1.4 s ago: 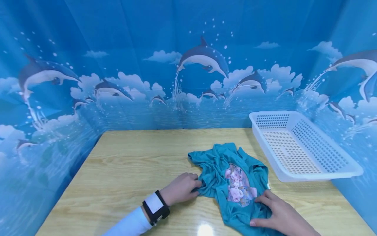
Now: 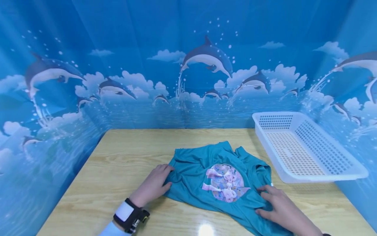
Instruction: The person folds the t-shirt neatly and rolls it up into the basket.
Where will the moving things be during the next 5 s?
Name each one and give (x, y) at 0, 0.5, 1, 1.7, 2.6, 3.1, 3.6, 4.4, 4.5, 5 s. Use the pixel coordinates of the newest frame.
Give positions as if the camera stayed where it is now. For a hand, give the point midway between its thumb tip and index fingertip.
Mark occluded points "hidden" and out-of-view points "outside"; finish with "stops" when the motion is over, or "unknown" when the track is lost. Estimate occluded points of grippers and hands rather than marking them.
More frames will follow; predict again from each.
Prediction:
teal t-shirt with round print: (220, 183) (221, 183) (219, 183) (223, 182) (211, 169) (211, 171) (210, 178) (208, 184) (208, 179) (206, 128)
left hand: (173, 176) (178, 171) (161, 188) (169, 201) (158, 187) (156, 187) (147, 202) (149, 202) (152, 176) (151, 97)
right hand: (254, 206) (262, 207) (266, 214) (252, 216) (239, 203) (248, 206) (255, 225) (275, 214) (267, 188) (268, 96)

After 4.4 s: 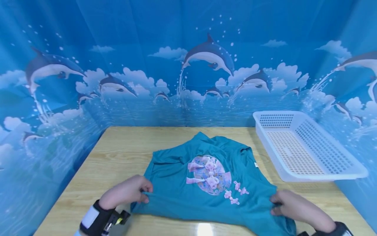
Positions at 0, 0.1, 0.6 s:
teal t-shirt with round print: (209, 182) (208, 177) (207, 126)
left hand: (149, 199) (153, 174) (152, 94)
right hand: (274, 212) (266, 187) (270, 95)

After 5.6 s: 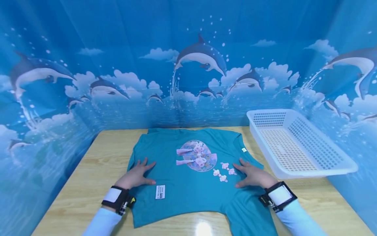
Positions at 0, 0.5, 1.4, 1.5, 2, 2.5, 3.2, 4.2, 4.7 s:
left hand: (154, 173) (164, 161) (173, 154) (173, 155) (170, 148) (166, 140) (158, 141) (151, 136) (162, 142)
right hand: (233, 176) (225, 160) (221, 155) (222, 157) (223, 150) (219, 141) (229, 138) (232, 132) (225, 135)

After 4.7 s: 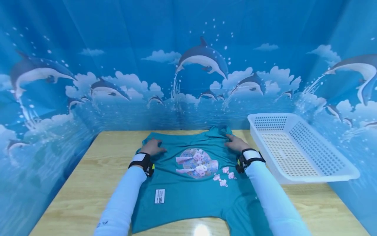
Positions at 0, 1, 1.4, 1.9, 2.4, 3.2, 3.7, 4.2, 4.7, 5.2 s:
left hand: (162, 144) (164, 148) (160, 147) (177, 191) (177, 197) (144, 215) (145, 229) (141, 224) (140, 214) (137, 222)
right hand: (226, 138) (226, 142) (230, 142) (232, 169) (236, 174) (261, 221) outside outside (268, 217) (273, 226)

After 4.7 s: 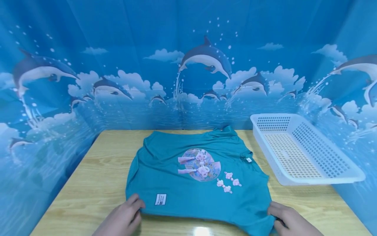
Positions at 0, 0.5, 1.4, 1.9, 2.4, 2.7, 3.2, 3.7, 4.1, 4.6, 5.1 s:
left hand: (142, 215) (139, 223) (138, 224) (144, 188) (148, 172) (151, 170) (150, 174) (146, 194) stops
right hand: (271, 219) (276, 228) (274, 217) (255, 174) (238, 157) (233, 157) (235, 156) (254, 190) (262, 195) (268, 198) (268, 199)

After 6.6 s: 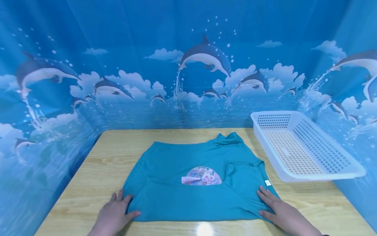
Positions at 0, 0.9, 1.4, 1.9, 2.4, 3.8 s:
left hand: (135, 204) (155, 151) (161, 146) (161, 146) (159, 148) (154, 142)
right hand: (256, 204) (234, 154) (228, 143) (229, 145) (230, 143) (237, 132)

